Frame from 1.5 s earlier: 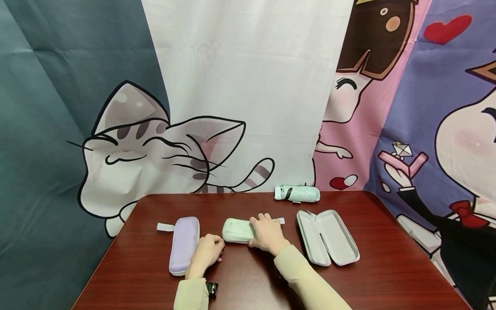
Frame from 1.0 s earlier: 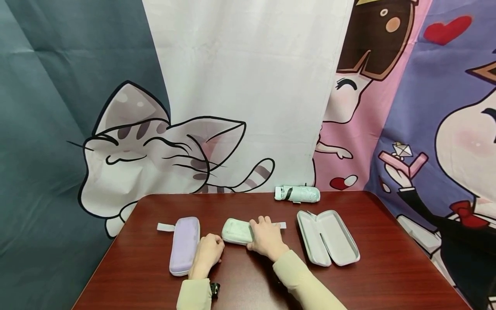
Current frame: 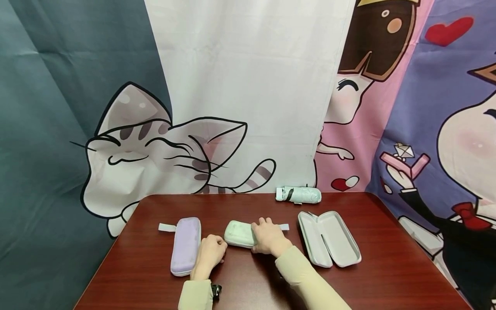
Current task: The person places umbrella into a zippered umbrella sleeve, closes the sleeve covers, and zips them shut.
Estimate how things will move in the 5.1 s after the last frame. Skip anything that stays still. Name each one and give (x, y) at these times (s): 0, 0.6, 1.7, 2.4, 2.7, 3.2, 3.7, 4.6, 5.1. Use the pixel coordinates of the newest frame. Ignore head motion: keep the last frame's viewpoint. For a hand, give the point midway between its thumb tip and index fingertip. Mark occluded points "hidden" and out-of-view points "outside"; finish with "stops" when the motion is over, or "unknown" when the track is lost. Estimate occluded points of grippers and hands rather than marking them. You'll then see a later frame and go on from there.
left hand: (223, 250) (225, 250) (236, 255) (238, 254) (238, 254) (235, 253) (236, 251) (234, 243) (234, 245)
right hand: (253, 241) (253, 240) (252, 241) (244, 231) (243, 236) (243, 231) (245, 231) (246, 233) (249, 232)

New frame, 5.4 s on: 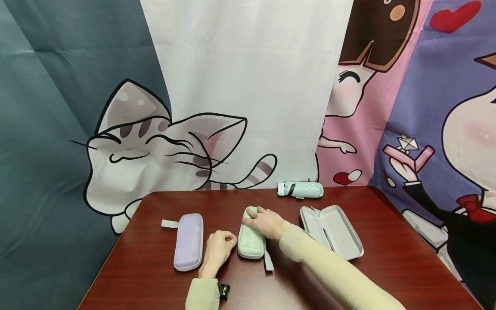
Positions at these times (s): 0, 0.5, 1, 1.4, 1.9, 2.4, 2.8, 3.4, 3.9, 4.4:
right hand: (251, 227) (251, 225) (252, 225) (253, 231) (253, 233) (256, 235) stops

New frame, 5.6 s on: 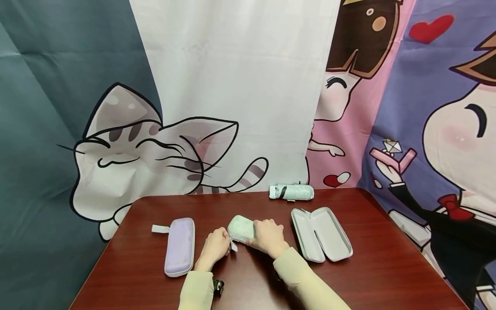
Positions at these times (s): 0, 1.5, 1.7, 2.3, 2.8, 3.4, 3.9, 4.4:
left hand: (227, 241) (231, 225) (230, 220) (239, 217) (265, 217) (290, 223) (300, 232) (301, 232)
right hand: (251, 238) (248, 245) (251, 245) (272, 222) (286, 207) (290, 195) stops

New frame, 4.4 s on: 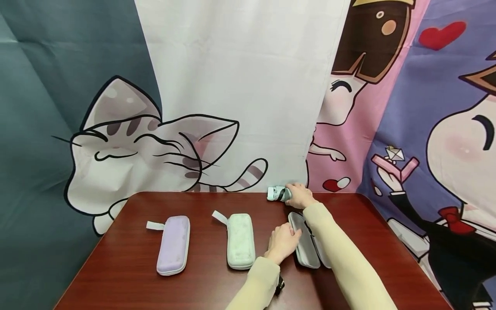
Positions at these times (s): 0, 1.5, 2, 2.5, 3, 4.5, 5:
folded mint umbrella with dark strap: (288, 195) (288, 195) (293, 197) (307, 210) (322, 228) (324, 238) (325, 238)
right hand: (286, 195) (290, 197) (295, 200) (311, 214) (325, 229) stops

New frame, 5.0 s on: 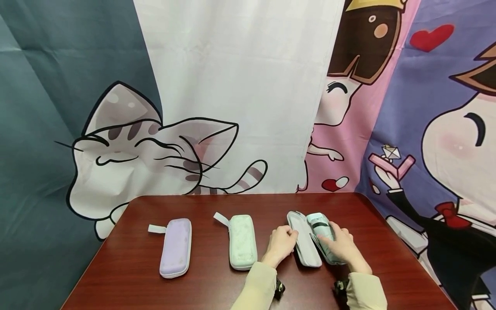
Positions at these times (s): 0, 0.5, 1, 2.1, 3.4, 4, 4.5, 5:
mint zippered case with gray lining: (317, 239) (318, 239) (318, 239) (325, 236) stops
left hand: (296, 237) (297, 236) (298, 229) (323, 223) (337, 233) (337, 234) (337, 235) (321, 231)
right hand: (325, 231) (338, 227) (334, 234) (335, 234) (335, 236) (338, 239) (334, 230) (332, 233)

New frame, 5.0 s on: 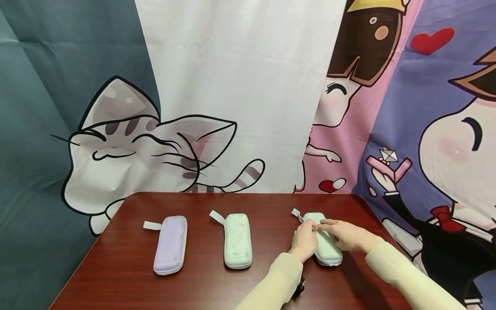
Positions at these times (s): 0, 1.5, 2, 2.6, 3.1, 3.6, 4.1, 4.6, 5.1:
mint zippered case with gray lining: (322, 239) (321, 238) (319, 237) (315, 235) (312, 234) stops
left hand: (317, 231) (303, 235) (302, 241) (294, 244) (287, 246) (282, 246) stops
right hand: (327, 234) (321, 236) (319, 235) (315, 239) (312, 237) (309, 237) (308, 236) (298, 239) (293, 239)

